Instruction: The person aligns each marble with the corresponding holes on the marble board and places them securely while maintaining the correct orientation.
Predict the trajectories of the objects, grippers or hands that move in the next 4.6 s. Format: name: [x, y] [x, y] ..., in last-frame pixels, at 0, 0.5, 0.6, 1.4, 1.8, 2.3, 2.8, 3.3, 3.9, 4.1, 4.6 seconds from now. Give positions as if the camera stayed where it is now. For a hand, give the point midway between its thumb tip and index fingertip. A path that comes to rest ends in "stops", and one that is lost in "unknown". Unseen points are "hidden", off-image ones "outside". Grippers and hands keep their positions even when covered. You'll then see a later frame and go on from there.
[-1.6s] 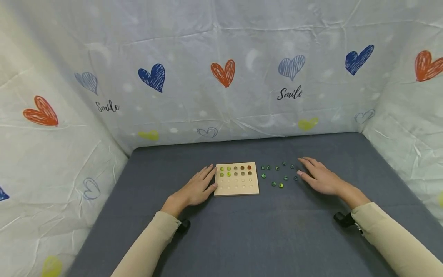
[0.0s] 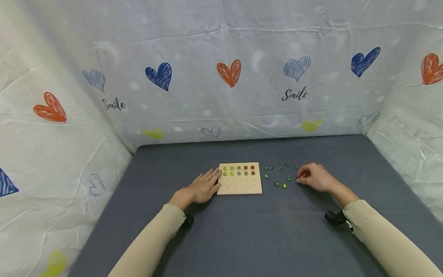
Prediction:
green glass marble: [298, 178] [291, 175] [290, 175] [278, 176] [270, 176] [263, 177] [253, 179] [246, 180] [237, 179] [233, 179] [228, 179]
right hand: [281, 177] [275, 176] [274, 176] [261, 175] [254, 176] [247, 177] [238, 179] [231, 180] [222, 179] [219, 179] [214, 179]

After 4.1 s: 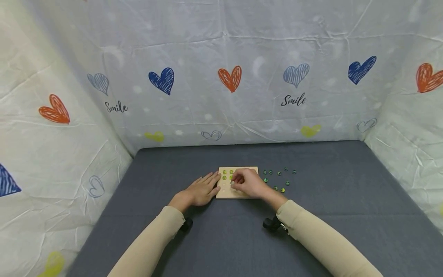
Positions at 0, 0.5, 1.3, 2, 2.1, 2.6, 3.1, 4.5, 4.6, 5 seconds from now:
right hand: [218, 182] [213, 182] [211, 181] [213, 181] [214, 182] [221, 185] [230, 186] [271, 179] stops

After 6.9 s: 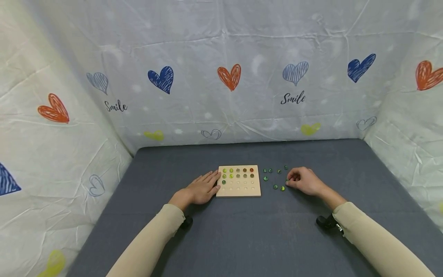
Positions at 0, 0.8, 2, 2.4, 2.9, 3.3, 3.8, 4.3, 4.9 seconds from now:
green glass marble: [287, 182] [284, 179] [266, 176] [261, 176] [254, 177] [247, 178] [240, 181] [234, 184] [226, 187]
right hand: [271, 180] [268, 178] [251, 176] [245, 176] [238, 177] [232, 178] [225, 181] [219, 185] [211, 187]

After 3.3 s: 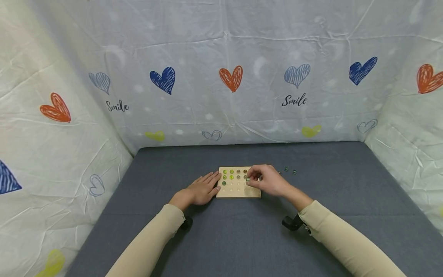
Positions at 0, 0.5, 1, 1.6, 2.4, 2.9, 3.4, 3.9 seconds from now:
green glass marble: [248, 179] [240, 182] [234, 185] [227, 188] stops
right hand: [233, 179] [226, 182] [220, 186] [212, 188] [211, 188] [214, 186] [223, 187] [234, 187]

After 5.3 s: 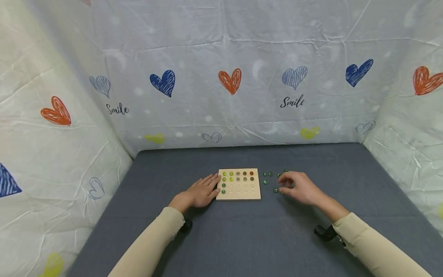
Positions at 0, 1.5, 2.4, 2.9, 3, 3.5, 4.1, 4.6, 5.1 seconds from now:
right hand: [264, 185] [279, 177] [278, 171] [277, 172] [278, 172] [277, 173] [278, 173] stops

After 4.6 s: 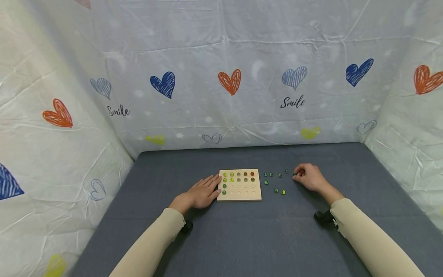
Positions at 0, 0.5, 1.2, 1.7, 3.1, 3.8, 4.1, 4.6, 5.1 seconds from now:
green glass marble: [294, 175] [292, 176] [280, 177] [272, 178] [250, 180] [240, 183] [235, 184] stops
right hand: [278, 174] [276, 176] [265, 177] [257, 178] [235, 180] [225, 183] [221, 184] stops

